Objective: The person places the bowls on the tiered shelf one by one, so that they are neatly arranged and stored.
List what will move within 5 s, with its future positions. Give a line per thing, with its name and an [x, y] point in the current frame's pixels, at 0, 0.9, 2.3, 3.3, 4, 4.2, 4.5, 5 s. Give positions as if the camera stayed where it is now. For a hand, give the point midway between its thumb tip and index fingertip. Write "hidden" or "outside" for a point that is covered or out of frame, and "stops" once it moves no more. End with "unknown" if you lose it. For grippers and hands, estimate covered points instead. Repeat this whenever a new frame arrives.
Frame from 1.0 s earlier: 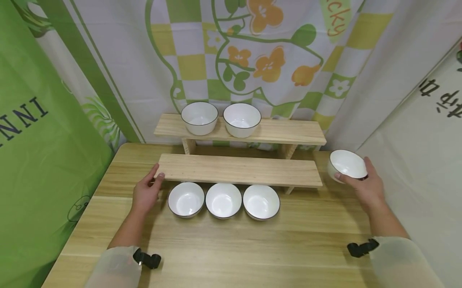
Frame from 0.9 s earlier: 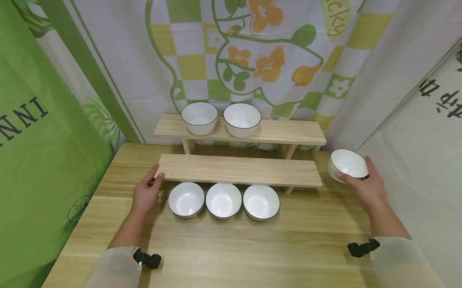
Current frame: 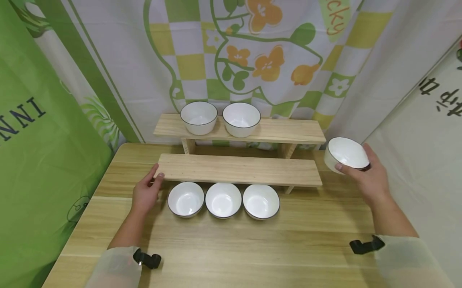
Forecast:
white bowl with dark rim: [347, 155] [339, 144] [301, 129] [289, 122] stops
right hand: [353, 154] [346, 143] [307, 128] [291, 120] [292, 121] [300, 121] [306, 125] [310, 138]

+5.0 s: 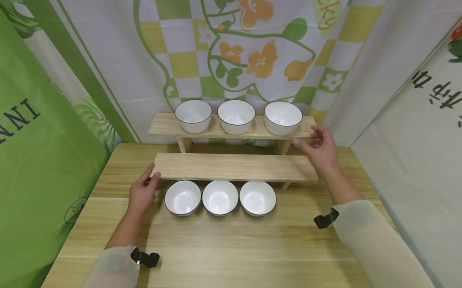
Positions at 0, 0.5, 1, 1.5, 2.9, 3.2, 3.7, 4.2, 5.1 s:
left hand: [161, 167] [160, 167] [161, 167] [161, 167] [164, 182] [173, 187] [185, 195] stops
right hand: [305, 134] [310, 145] [308, 156] [305, 162] unknown

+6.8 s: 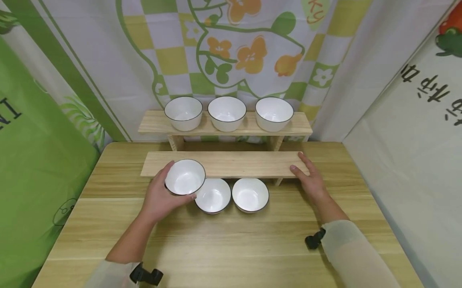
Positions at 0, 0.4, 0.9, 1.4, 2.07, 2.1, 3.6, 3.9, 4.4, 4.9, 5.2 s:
white bowl with dark rim: [185, 178] [191, 175] [198, 172] [205, 169] [215, 167] [215, 166] [238, 164] [244, 163] [252, 163] [260, 161] [263, 159]
left hand: [188, 177] [194, 174] [201, 171] [207, 168] [217, 165] [218, 165] [240, 162] [246, 161] [253, 161] [260, 158] [263, 157]

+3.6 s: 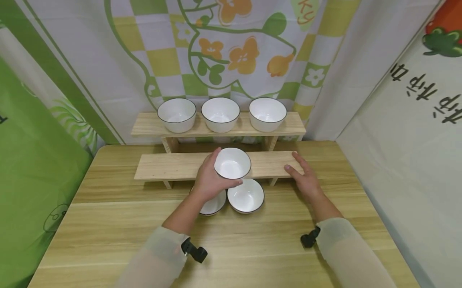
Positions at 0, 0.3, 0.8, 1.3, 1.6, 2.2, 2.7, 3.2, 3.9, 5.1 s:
white bowl with dark rim: [232, 165] [239, 164] [247, 163] [254, 161] [257, 159] [263, 158] stops
left hand: [234, 163] [240, 162] [248, 161] [255, 159] [258, 157] [263, 155] [266, 154] [265, 153] [253, 156] [221, 178]

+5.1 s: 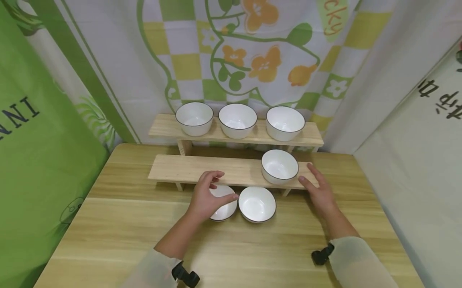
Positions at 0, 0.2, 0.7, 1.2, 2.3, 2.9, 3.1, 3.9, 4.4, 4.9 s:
white bowl with dark rim: [222, 203] [222, 203] [222, 203] [219, 203] [219, 203] [219, 203] [218, 204] [219, 200] [222, 193] [225, 185]
left hand: [234, 184] [229, 186] [222, 193] [219, 198] [220, 203] [219, 203] [219, 204] [220, 199] [222, 193] [225, 185]

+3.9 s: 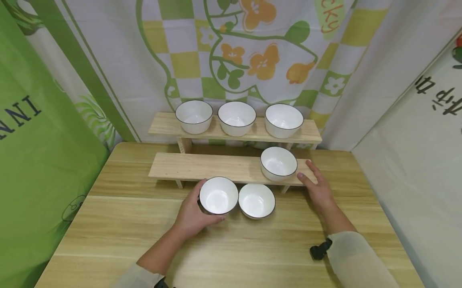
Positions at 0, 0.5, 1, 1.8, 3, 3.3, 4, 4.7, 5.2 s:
white bowl with dark rim: [219, 197] [221, 190] [224, 182] [231, 172] [235, 163] stops
left hand: [219, 197] [222, 190] [225, 183] [234, 173] [235, 162] [235, 161] [232, 164] [227, 172] [229, 183]

